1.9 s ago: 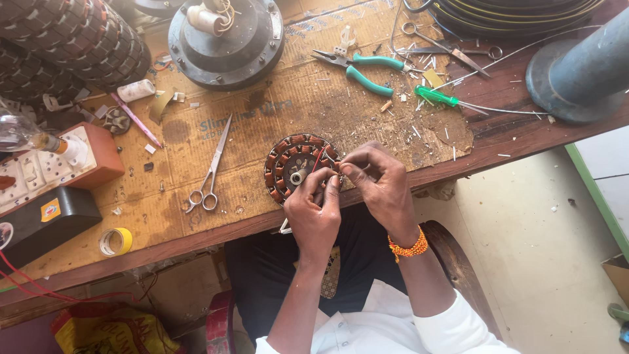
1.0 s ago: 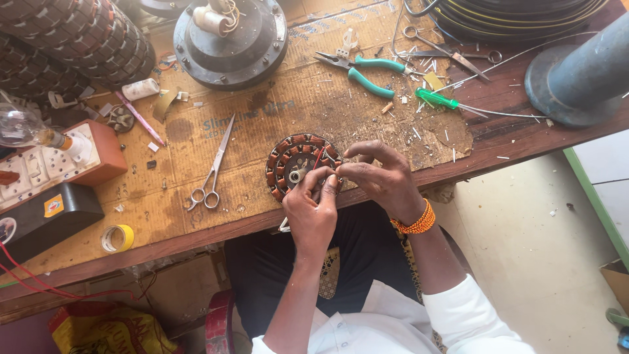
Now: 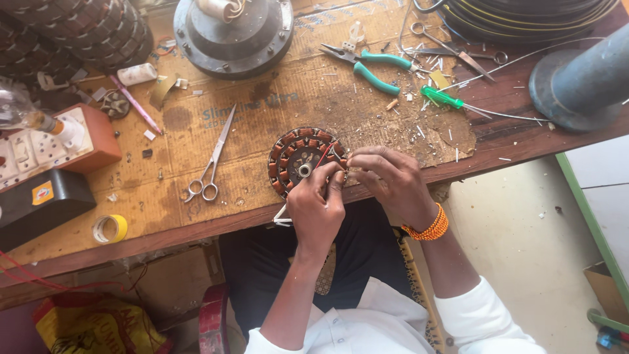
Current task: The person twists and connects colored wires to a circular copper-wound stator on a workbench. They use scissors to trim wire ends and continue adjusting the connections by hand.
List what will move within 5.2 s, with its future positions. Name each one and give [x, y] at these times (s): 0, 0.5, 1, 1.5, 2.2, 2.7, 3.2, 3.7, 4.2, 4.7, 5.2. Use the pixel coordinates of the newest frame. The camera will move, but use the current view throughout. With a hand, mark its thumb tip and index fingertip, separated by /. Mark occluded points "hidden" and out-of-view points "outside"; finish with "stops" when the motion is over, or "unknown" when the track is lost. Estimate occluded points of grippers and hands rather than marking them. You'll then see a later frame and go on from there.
yellow wire with white sleeve: hidden hidden hidden hidden hidden [336, 176] [341, 174] [342, 179] [321, 194] stops
left hand: [339, 172]/[337, 166] [341, 178]/[339, 168] [344, 176]/[342, 167] [343, 174]/[338, 165] [345, 176]/[342, 169] [343, 179]/[341, 172] [346, 182]/[343, 172] [345, 182]/[343, 173] [364, 199]/[360, 188] [373, 208]/[374, 200] [379, 225]/[380, 219]
right hand: [351, 176]/[354, 163] [356, 173]/[355, 165] [357, 178]/[359, 165] [353, 180]/[354, 161] [356, 168]/[357, 179] [359, 181]/[354, 171] [361, 175]/[361, 173] [361, 177]/[365, 174] [376, 191]/[372, 184] [382, 201]/[386, 196] [390, 227]/[390, 231]

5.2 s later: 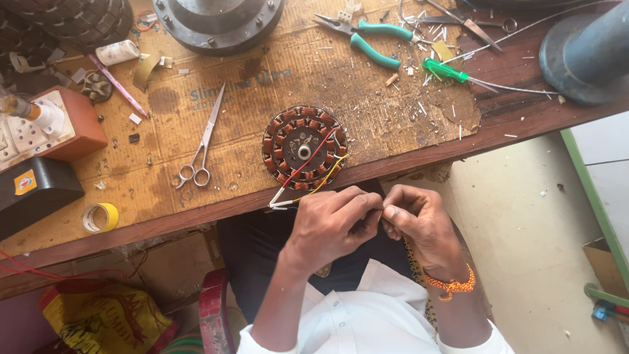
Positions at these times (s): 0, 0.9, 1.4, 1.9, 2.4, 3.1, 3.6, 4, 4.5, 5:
blue wire with white sleeve: hidden [303, 211] [303, 211] [303, 211] [303, 211] [308, 219] [308, 215] [316, 218] [331, 221] [329, 218]
yellow wire with white sleeve: [325, 180] [325, 180] [325, 180] [325, 180] [325, 180] [325, 180] [325, 180] [325, 180] [325, 180] [334, 161]
left hand: [376, 209]/[377, 204] [247, 202]/[252, 206] [314, 232]/[310, 223] [324, 234]/[325, 227] [290, 221]/[288, 221] [259, 198]/[260, 195] [258, 196]/[255, 191] [298, 217]/[299, 212] [324, 192]/[315, 178] [327, 191]/[322, 175]
right hand: [388, 211]/[387, 215] [367, 195]/[358, 213] [336, 226]/[332, 225] [333, 232]/[335, 226] [337, 231]/[341, 232] [330, 231]/[320, 221] [346, 222]/[341, 211] [343, 228]/[348, 227] [363, 222]/[359, 224] [366, 219]/[362, 222]

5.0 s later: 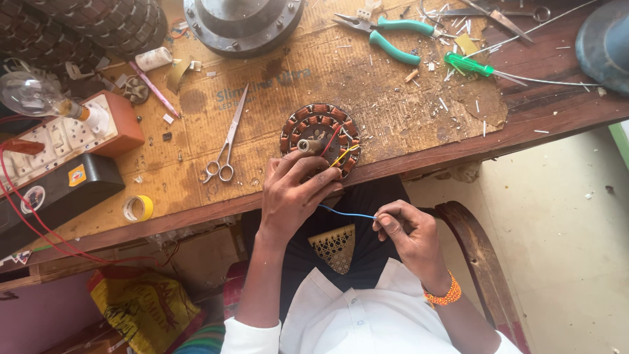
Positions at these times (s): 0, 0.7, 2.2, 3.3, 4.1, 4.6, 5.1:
blue wire with white sleeve: [344, 213] [350, 212] [280, 204] [285, 211] [339, 212] [318, 225] [335, 221]
yellow wire with white sleeve: [340, 157] [334, 139] [328, 173] stops
left hand: [341, 187]/[336, 172] [333, 166]/[332, 158] [317, 202]/[309, 185] [338, 198]/[334, 188] [351, 190]/[344, 187] [338, 202]/[322, 191] [347, 197]/[330, 165]
right hand: [381, 216]/[378, 219] [385, 216]/[380, 219] [365, 159]/[365, 150] [364, 162]/[366, 151] [360, 163]/[360, 151] [363, 161]/[364, 154] [360, 157]/[364, 152]

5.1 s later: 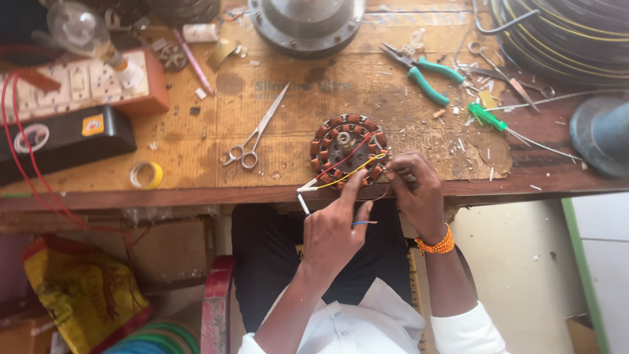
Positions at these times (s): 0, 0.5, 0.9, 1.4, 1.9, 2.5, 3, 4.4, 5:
blue wire with white sleeve: [359, 223] [368, 218] [369, 214] [368, 214] [366, 210] [312, 217] [296, 208] hidden hidden
left hand: [370, 204]/[362, 169] [373, 200]/[372, 168] [373, 199]/[371, 169] [372, 198]/[372, 170] [371, 195]/[374, 167] [379, 223]/[378, 188] [349, 201]/[353, 187] [396, 180]/[395, 172] [394, 182]/[393, 175]
right hand: [386, 170]/[391, 166] [390, 171]/[391, 167] [395, 171]/[398, 166] [390, 172]/[392, 169] [410, 184]/[411, 183] [386, 205]/[392, 202] [363, 205]/[356, 194] [436, 189]/[439, 187] [429, 196]/[425, 180]

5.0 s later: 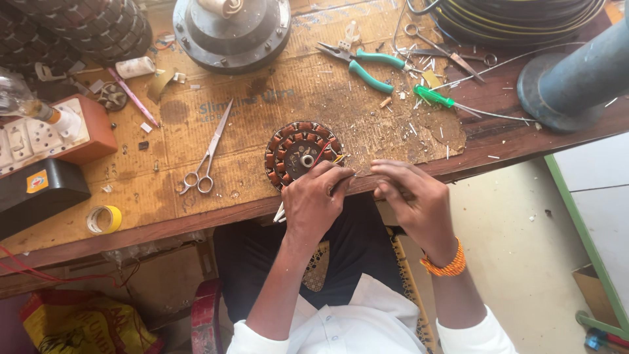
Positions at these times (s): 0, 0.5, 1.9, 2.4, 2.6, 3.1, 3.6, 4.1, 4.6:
left hand: [352, 177]/[350, 171] [347, 181]/[350, 174] [341, 180]/[346, 167] [341, 181]/[347, 169] [339, 178]/[344, 167] [340, 185]/[346, 174] [340, 182]/[348, 170] [347, 177]/[344, 169] [345, 177]/[344, 167]
right hand: [384, 185]/[379, 171] [371, 170]/[374, 164] [361, 177]/[362, 173] [369, 164]/[369, 158] [357, 178]/[357, 169] [366, 176]/[370, 169] [362, 158]/[364, 151] [358, 176]/[359, 168] [355, 173]/[357, 165]

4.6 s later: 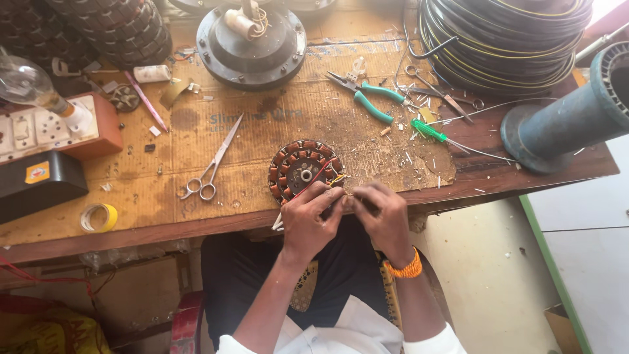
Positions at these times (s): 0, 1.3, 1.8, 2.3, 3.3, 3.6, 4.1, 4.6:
right hand: [352, 196]/[354, 188] [355, 195]/[357, 187] [352, 205]/[353, 195] [361, 189]/[361, 180] [362, 195]/[363, 187] [358, 206]/[361, 198] [364, 195]/[365, 187] [355, 176]/[358, 171]

